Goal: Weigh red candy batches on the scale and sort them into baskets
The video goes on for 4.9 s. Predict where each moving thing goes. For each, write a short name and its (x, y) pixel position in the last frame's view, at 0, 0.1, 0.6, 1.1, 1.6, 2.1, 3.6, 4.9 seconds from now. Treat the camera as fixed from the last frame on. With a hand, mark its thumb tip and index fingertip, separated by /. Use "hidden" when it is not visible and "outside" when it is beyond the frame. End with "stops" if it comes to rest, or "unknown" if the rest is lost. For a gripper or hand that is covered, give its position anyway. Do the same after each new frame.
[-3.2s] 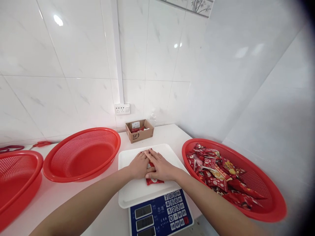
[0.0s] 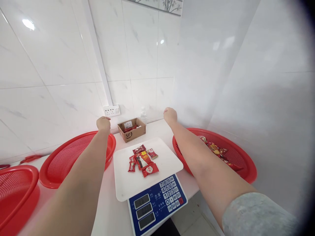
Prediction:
pink and gold candy packet: (152, 154) (152, 154) (152, 154) (152, 154) (152, 154) (152, 154) (144, 154) (143, 154)
left hand: (111, 115)/(109, 115) (108, 113)/(107, 114) (135, 125)/(136, 122) (133, 137)/(130, 126) (152, 160)/(148, 148) (157, 162)/(152, 149) (144, 160)/(144, 153) (141, 156)/(141, 150)
right hand: (161, 112)/(163, 111) (162, 109)/(164, 109) (146, 120)/(147, 115) (148, 130)/(150, 117) (177, 178)/(175, 165) (171, 181)/(168, 169) (142, 174)/(141, 159) (143, 174)/(142, 158)

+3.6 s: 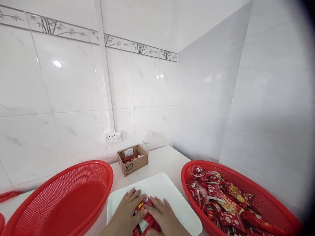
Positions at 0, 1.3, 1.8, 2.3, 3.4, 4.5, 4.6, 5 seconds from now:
large red and yellow snack packet: (143, 208) (143, 216) (142, 212) (142, 212) (146, 205) (144, 205) (146, 206) (140, 203)
red packet with white circle: (154, 227) (153, 231) outside (149, 235) (159, 212) hidden hidden (161, 210)
pink and gold candy packet: (147, 199) (145, 199) (147, 198) (147, 198) hidden (148, 191) (148, 190) (150, 193)
small red candy: outside outside outside outside outside (135, 225) (135, 224) (125, 229)
left hand: (147, 210)/(146, 195) (143, 205)/(143, 192) (148, 222)/(145, 196) (148, 220)/(145, 195) (143, 211)/(141, 188) (144, 228)/(143, 200) (141, 227)/(141, 200) (96, 228)/(102, 213)
right hand: outside/(143, 206) outside/(144, 206) (146, 234)/(145, 205) outside/(145, 204) (164, 210)/(155, 196) (148, 220)/(148, 201) (150, 218)/(150, 201) (127, 225)/(128, 204)

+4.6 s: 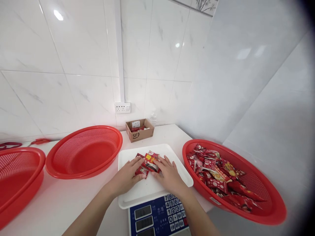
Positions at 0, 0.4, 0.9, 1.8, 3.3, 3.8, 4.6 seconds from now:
red packet with white circle: hidden (168, 164) (168, 164) (168, 164) (150, 150) (140, 154) (138, 152)
dark red snack packet: (140, 157) (138, 158) (150, 173) (137, 171) (162, 180) (160, 176) (157, 171)
pink and gold candy packet: (152, 153) (155, 155) (141, 155) (141, 155) (141, 155) (141, 167) (143, 170)
small red candy: (142, 171) (133, 173) (131, 185) (130, 190) (174, 182) stops
small red candy: hidden (134, 166) (159, 188) hidden hidden hidden hidden
left hand: (146, 174)/(146, 159) (112, 169)/(115, 161) (112, 175)/(114, 167) (113, 175)/(116, 168) stops
right hand: (152, 170)/(153, 161) (135, 171)/(135, 160) (153, 182)/(152, 173) (134, 205)/(127, 189) (153, 163)/(150, 155) (142, 181)/(142, 178) (150, 168)/(149, 153)

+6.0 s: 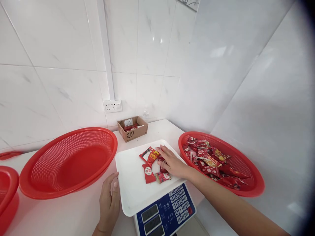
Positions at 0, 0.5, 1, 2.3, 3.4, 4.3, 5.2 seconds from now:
large red and yellow snack packet: (150, 155) (143, 161) (143, 160) (140, 158) stops
dark red snack packet: (163, 164) (159, 164) (154, 164) (153, 163) stops
pink and gold candy packet: (163, 177) (162, 180) (162, 178) hidden hidden (165, 168) (163, 171)
right hand: (157, 162)/(156, 148) (145, 177)/(141, 153) (155, 169)/(150, 152) (160, 167)/(155, 155) (158, 164)/(151, 152) (164, 176)/(157, 157) (151, 155)/(148, 148)

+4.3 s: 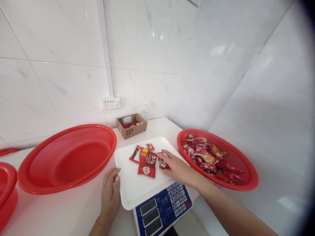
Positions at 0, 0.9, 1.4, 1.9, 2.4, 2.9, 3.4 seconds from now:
large red and yellow snack packet: (139, 155) (139, 155) (139, 155) (139, 155) (146, 152) (138, 152) hidden
dark red snack packet: (151, 159) (151, 159) (151, 159) (151, 159) (152, 158) (147, 154) (97, 147)
right hand: (163, 172)/(156, 153) (150, 151)/(147, 145) (193, 153)/(189, 144) (202, 171)/(195, 161) (200, 174)/(194, 164) (198, 177)/(193, 165) (199, 178)/(193, 165)

